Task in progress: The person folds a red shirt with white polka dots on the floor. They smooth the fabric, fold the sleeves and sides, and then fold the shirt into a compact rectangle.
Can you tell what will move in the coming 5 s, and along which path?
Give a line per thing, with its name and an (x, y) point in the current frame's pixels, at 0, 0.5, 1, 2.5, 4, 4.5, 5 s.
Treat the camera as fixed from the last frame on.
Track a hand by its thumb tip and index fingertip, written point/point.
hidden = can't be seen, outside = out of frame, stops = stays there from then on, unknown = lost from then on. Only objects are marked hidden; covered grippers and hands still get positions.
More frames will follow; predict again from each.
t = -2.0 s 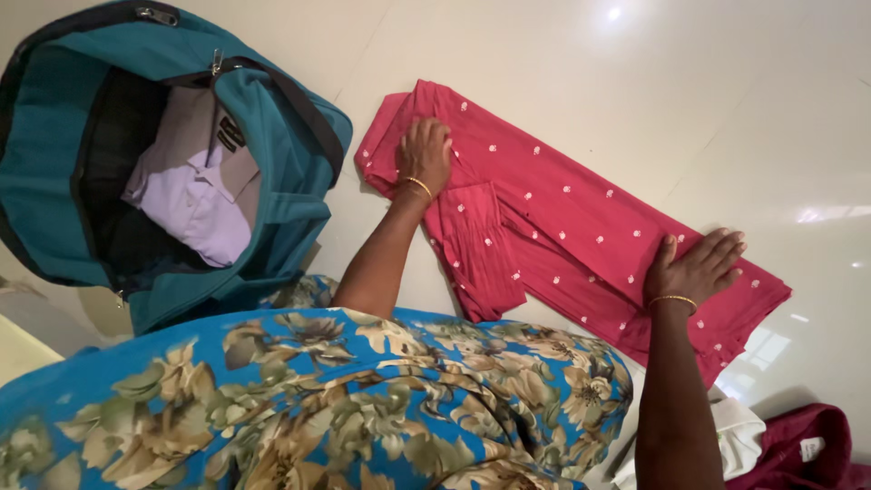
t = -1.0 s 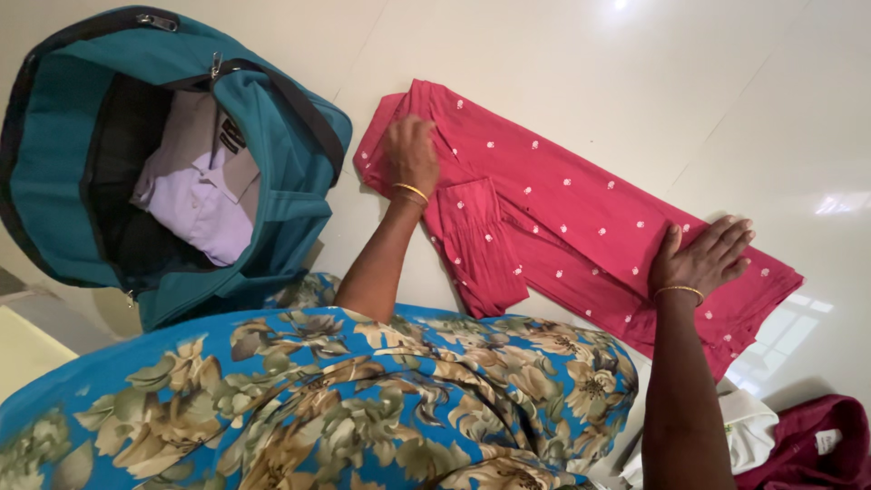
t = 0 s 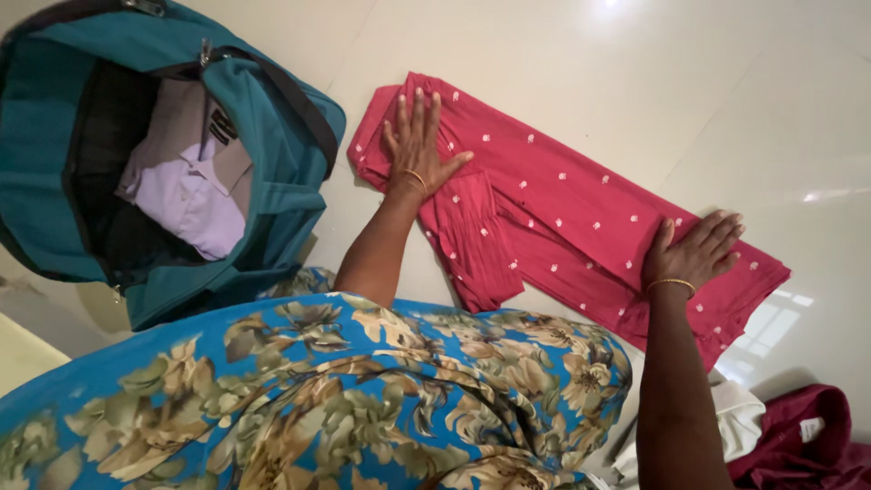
red shirt with white polka dots: (558, 218) (558, 223) (558, 222) (558, 219) (578, 231) stops
left hand: (473, 160)/(431, 94) (451, 129)/(441, 92) (454, 135)/(442, 85) (464, 137)/(453, 88) (570, 161)/(532, 116) (524, 147)/(502, 96) (489, 118)/(470, 71)
right hand: (667, 217)/(724, 212) (667, 222)/(727, 217) (669, 223)/(728, 216) (708, 252)/(769, 253) stops

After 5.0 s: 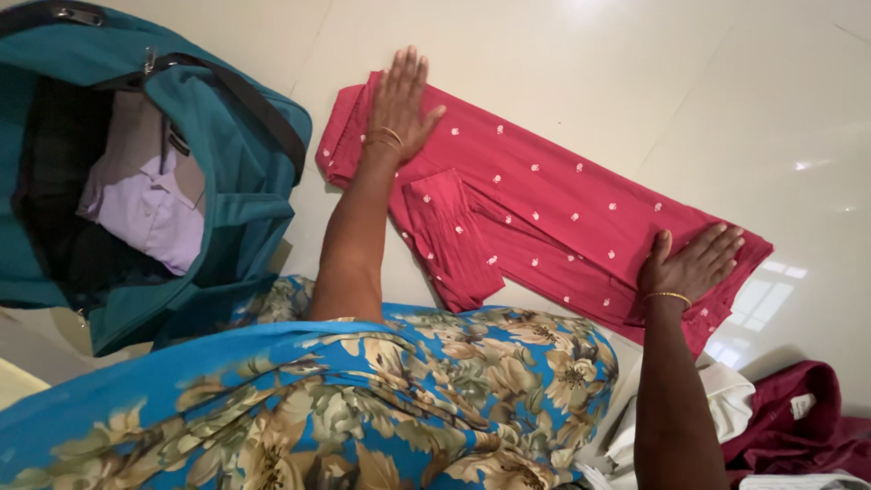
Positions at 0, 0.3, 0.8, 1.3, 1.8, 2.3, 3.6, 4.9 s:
red shirt with white polka dots: (538, 215) (532, 216) (534, 217) (549, 218) (555, 228) (537, 215) (544, 220) (564, 219)
left hand: (444, 104)/(422, 56) (428, 86)/(398, 44) (420, 114)/(395, 67) (420, 114)/(399, 70) (432, 115)/(414, 69) (426, 115)/(409, 69) (424, 115)/(409, 70) (557, 158)/(541, 109)
right hand: (663, 227)/(727, 226) (661, 230)/(725, 227) (663, 231)/(726, 229) (676, 226)/(735, 229) (429, 151)/(461, 104) (610, 202)/(664, 176) (702, 237)/(762, 242) (700, 226)/(763, 236)

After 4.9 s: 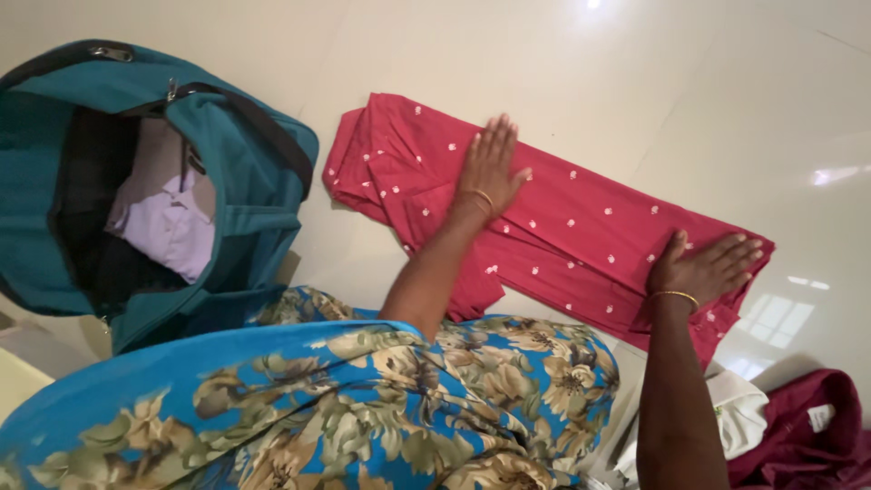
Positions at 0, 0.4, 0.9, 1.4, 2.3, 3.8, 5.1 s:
red shirt with white polka dots: (544, 226) (541, 223) (541, 227) (544, 226) (545, 242) (539, 226) (527, 227)
left hand: (532, 167)/(514, 120) (472, 138)/(469, 93) (413, 101)/(405, 61) (449, 154)/(447, 117) (413, 142)/(404, 102) (413, 138)/(406, 95) (385, 218)/(376, 179)
right hand: (680, 228)/(746, 236) (684, 228)/(750, 236) (687, 230)/(752, 236) (687, 230)/(753, 238) (594, 189)/(657, 166) (730, 273)/(782, 257) (445, 227)/(437, 221)

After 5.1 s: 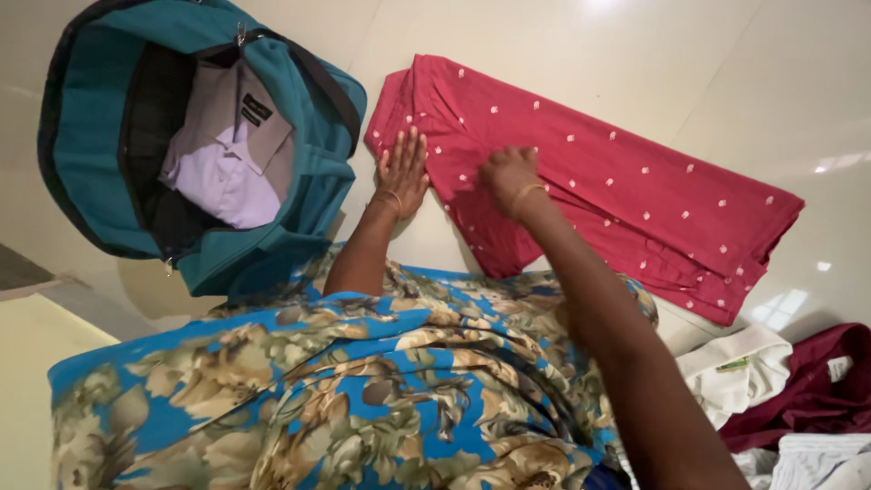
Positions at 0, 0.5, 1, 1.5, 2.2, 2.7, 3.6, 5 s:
red shirt with white polka dots: (572, 191) (571, 195) (574, 201) (572, 208) stops
left hand: (427, 178)/(421, 137) (427, 183)/(426, 136) (452, 195)/(478, 165) (411, 166)/(428, 165) (452, 117)/(456, 106) (498, 146)/(509, 107) (517, 229)/(523, 225) (452, 100)/(452, 97)
right hand: (491, 186)/(482, 180) (643, 348)/(628, 342) (685, 381)/(658, 359) (624, 425)/(606, 400) (797, 271)/(807, 262) (789, 263)/(809, 256) (806, 262)/(830, 244) (791, 265)/(796, 266)

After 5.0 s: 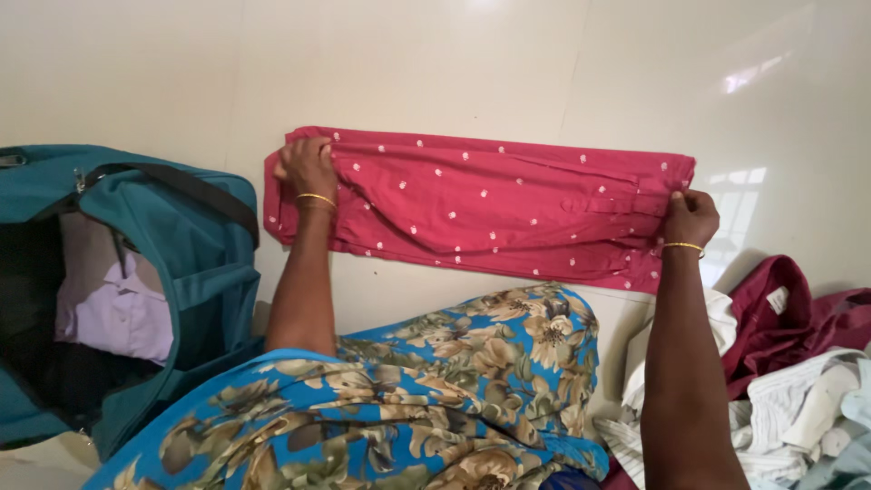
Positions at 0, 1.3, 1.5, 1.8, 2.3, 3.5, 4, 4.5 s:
left hand: (329, 147)/(328, 145) (341, 157)/(315, 128) (406, 173)/(383, 139) (394, 167)/(367, 135) (383, 173)/(354, 138) (380, 173)/(359, 132) (406, 166)/(380, 128) (521, 180)/(503, 141)
right hand: (678, 194)/(682, 193) (560, 175)/(598, 149) (562, 175)/(598, 149) (565, 175)/(601, 147) (528, 168)/(562, 132) (607, 186)/(655, 158) (609, 179)/(656, 154) (605, 174)/(648, 144)

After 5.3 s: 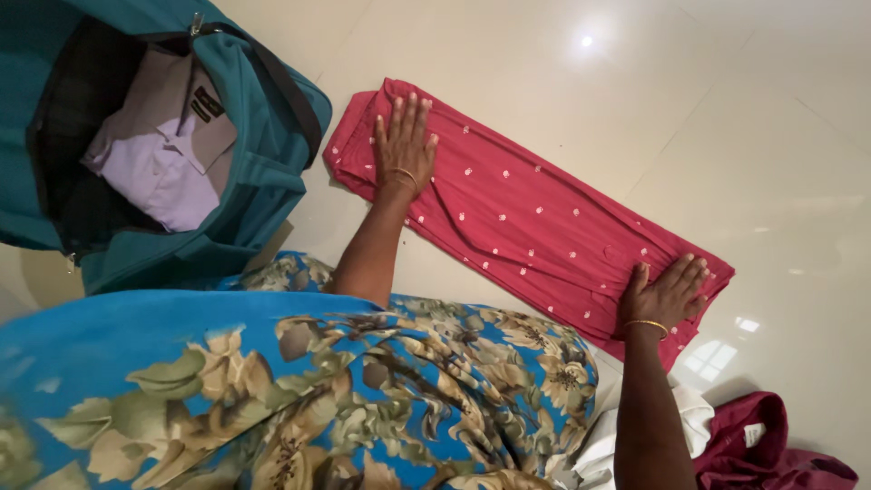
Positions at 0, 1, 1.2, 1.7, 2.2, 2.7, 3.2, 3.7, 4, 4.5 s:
red shirt with white polka dots: (524, 220) (523, 226) (523, 227) (528, 230) (530, 235) stops
left hand: (435, 136)/(423, 99) (449, 156)/(435, 119) (508, 209)/(504, 167) (449, 175)/(438, 137) (505, 232)/(498, 188) (524, 239)/(524, 197) (500, 231)/(501, 190) stops
right hand: (642, 262)/(693, 256) (640, 265)/(690, 259) (642, 267)/(693, 261) (642, 268)/(693, 262) (646, 272)/(698, 267) (650, 273)/(703, 269) (660, 279)/(710, 274) (485, 242)/(508, 197) (567, 245)/(607, 218) (658, 286)/(710, 285)

